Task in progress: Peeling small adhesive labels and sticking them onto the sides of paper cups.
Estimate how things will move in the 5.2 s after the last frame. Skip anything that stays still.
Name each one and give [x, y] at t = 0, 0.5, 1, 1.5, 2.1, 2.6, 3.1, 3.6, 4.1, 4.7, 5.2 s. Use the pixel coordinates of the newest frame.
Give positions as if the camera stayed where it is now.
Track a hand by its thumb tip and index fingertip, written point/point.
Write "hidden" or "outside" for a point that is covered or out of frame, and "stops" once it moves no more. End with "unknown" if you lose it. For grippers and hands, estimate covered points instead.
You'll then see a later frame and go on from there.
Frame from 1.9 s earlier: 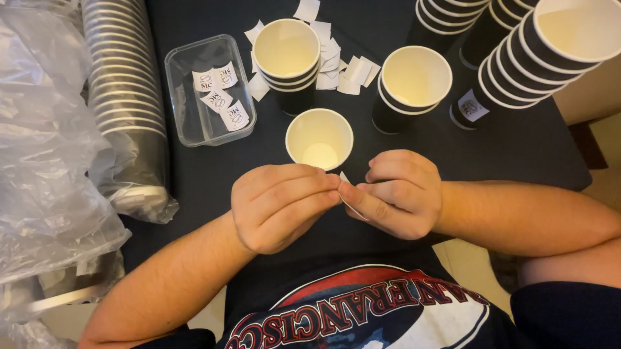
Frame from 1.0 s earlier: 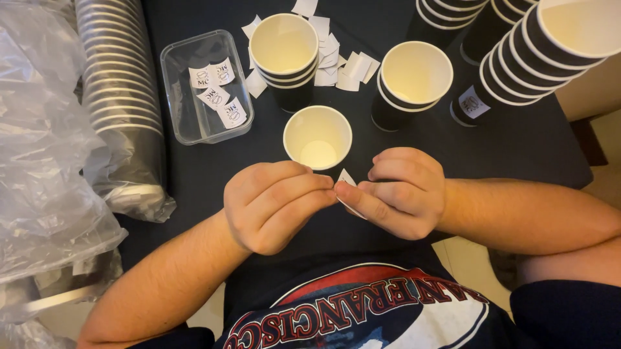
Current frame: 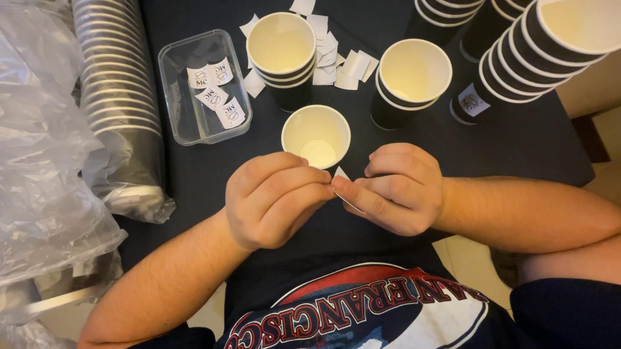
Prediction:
black paper cup: [315, 138] [315, 138] [315, 138] [315, 138] [315, 138] [315, 138] [315, 138] [318, 153] [304, 125] [306, 140] [312, 153]
white logo label: [344, 188] [340, 195] [347, 201] [341, 214] [371, 169] [356, 162] [352, 174] [356, 205] [357, 200] [357, 197] [351, 175]
white label backing paper: hidden hidden hidden hidden [255, 107] [272, 125] [257, 125] stops
left hand: [330, 186]/[327, 184] [327, 186]/[323, 185] [336, 195]/[330, 189] [344, 197]/[340, 193] [227, 113]/[226, 131] [256, 116]/[259, 111] [268, 133]/[290, 116] [332, 199]/[320, 95] [296, 151]/[269, 60] [293, 151]/[289, 73] [290, 156]/[315, 97]
right hand: [347, 186]/[338, 181] [343, 191]/[334, 183] [360, 206]/[337, 184] [339, 196]/[344, 197] [383, 169]/[394, 156] [361, 160]/[382, 159] [352, 171]/[358, 165] [366, 210]/[362, 200] [356, 201]/[359, 193] [367, 199]/[364, 188] [353, 182]/[358, 164]

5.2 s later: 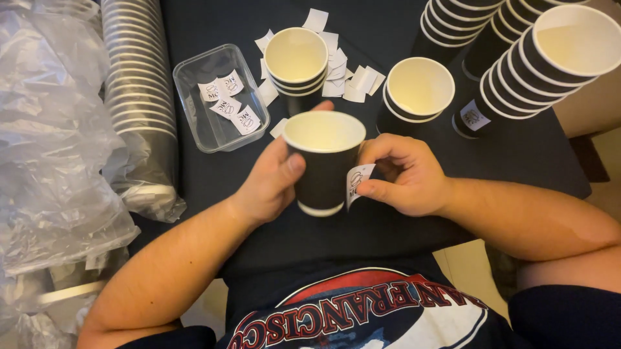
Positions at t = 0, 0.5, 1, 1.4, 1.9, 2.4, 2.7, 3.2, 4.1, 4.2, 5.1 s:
black paper cup: [323, 160] [324, 160] [326, 151] [323, 148] [324, 146] [325, 143] [326, 144] [319, 141] [314, 143] [320, 146] [303, 94]
white logo label: [358, 182] [347, 189] [343, 181] [340, 177] [341, 176] [347, 171] [347, 173] [338, 175] [330, 174] [333, 177] [334, 139]
left hand: [302, 162]/[326, 108] [302, 147]/[325, 115] [295, 140]/[323, 106] [295, 144]/[310, 100] [301, 152]/[306, 100] [310, 163]/[298, 99] [313, 167]/[301, 100] [299, 170]/[295, 97] [283, 156]/[304, 97] [290, 156]/[309, 98] [317, 137]/[274, 41]
right hand: [359, 189]/[365, 172] [347, 188]/[359, 181] [344, 180]/[357, 172] [342, 175]/[355, 169] [340, 174]/[358, 170] [330, 182]/[359, 163] [335, 176]/[358, 166] [350, 163]/[355, 157] [343, 159]/[352, 163] [350, 157]/[358, 163] [336, 214]/[352, 208]

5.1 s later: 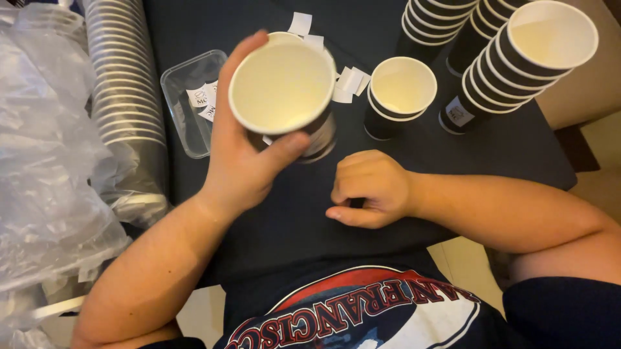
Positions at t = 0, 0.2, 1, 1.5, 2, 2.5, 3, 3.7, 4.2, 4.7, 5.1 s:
black paper cup: [287, 95] [359, 48] [417, 66] [408, 66] stops
white logo label: [321, 138] [413, 64] [406, 97] [403, 112] stops
white logo label: hidden hidden hidden hidden hidden hidden hidden hidden hidden [214, 131] [208, 101]
left hand: [304, 136]/[258, 43] [381, 103]/[312, 2] [419, 110]/[403, 14] [344, 106]/[327, 39] [194, 108]/[193, 62] [240, 139]/[220, 90] [242, 140]/[221, 102] [221, 131]/[212, 111] [218, 162]/[215, 132] [211, 150]/[212, 130] [215, 109]/[212, 99]
right hand: [328, 212]/[343, 206] [326, 213]/[342, 207] [328, 211]/[343, 205] [320, 191]/[313, 171] [328, 153]/[323, 125] [325, 161]/[320, 142] [323, 163]/[319, 147] [323, 162]/[317, 149] [322, 163]/[316, 150] stops

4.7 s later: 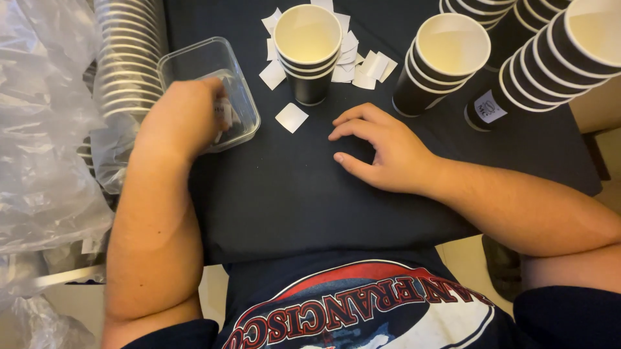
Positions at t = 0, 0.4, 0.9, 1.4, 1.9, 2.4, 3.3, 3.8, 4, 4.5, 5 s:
white logo label: [223, 111] [220, 79] [220, 75] [339, 135] [342, 121] [344, 121] [346, 153] [351, 166] [351, 170] stops
left hand: [219, 132]/[221, 110] [226, 88]/[223, 77] [231, 75]/[226, 45] [345, 137]/[325, 130] [313, 120]/[310, 107] [225, 90]/[217, 79] [335, 138]/[341, 138] [339, 148]/[343, 148] [340, 151]/[342, 151] stops
right hand: [338, 154]/[332, 139] [338, 158]/[331, 141] [338, 156]/[331, 137] [344, 149]/[348, 132] [359, 117]/[352, 115] [361, 117]/[355, 119] [350, 162]/[348, 140] [350, 173]/[348, 155] [351, 176]/[349, 161] [349, 178]/[346, 165] [348, 180]/[346, 165]

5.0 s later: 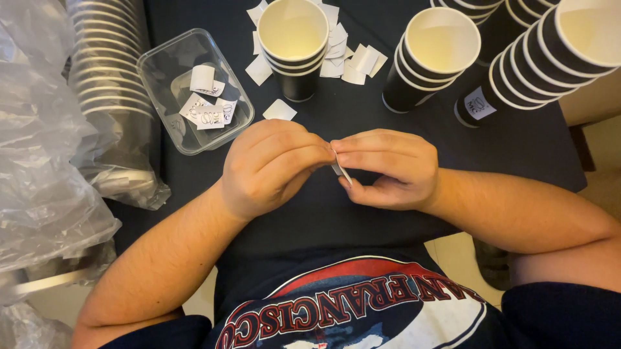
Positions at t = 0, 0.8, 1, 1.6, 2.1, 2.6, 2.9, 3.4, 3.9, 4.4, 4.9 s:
white logo label: [341, 167] [346, 164] [346, 164] [346, 166] [346, 172] [346, 173] [351, 165] [362, 169] stops
left hand: [327, 147]/[333, 152] [330, 145]/[329, 146] [331, 146]/[329, 145] [329, 149]/[331, 149] [335, 154]/[330, 153] [332, 155]/[330, 153] [331, 153]/[333, 156] [334, 159]/[332, 149] [341, 167]/[342, 164] stops
right hand: [340, 176]/[337, 161] [347, 161]/[339, 158] [346, 163]/[339, 160] [345, 164]/[339, 158] [345, 169]/[337, 166] [346, 171]/[337, 168] [348, 165]/[342, 160] [354, 179]/[355, 166] [351, 181]/[352, 170] [351, 178]/[352, 169] [350, 175]/[352, 167]

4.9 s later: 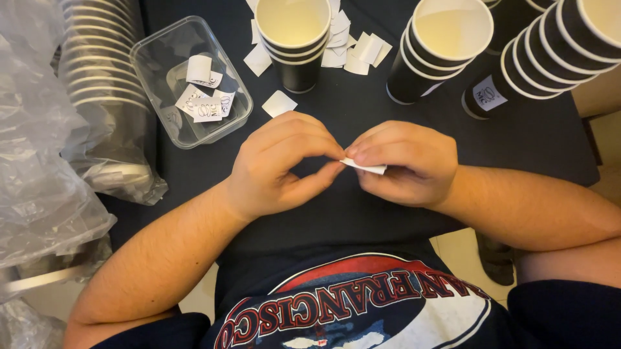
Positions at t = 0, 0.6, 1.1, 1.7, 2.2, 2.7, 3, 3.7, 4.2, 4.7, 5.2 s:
white logo label: [363, 166] [370, 153] [369, 155] [368, 155] [366, 157] [365, 157] [366, 157] [358, 140] [338, 139] [347, 127] [370, 122]
white label backing paper: hidden hidden hidden hidden hidden hidden hidden hidden hidden [335, 137] [315, 105]
left hand: [342, 160]/[344, 155] [335, 155]/[342, 153] [336, 156]/[341, 155] [336, 155]/[341, 154] [336, 155]/[341, 156] [336, 155]/[341, 156] [338, 155]/[342, 156] [334, 156]/[336, 159] [337, 157]/[335, 157] [323, 137]/[322, 140] [288, 106]/[290, 107]
right hand: [353, 170]/[356, 161] [353, 155]/[353, 146] [352, 157]/[353, 150] [351, 158]/[352, 148] [352, 157]/[351, 151] [351, 157]/[350, 149] [352, 157]/[351, 149] [346, 149]/[348, 111] [338, 166]/[347, 142] [362, 130]/[361, 117] [390, 113]/[387, 83]

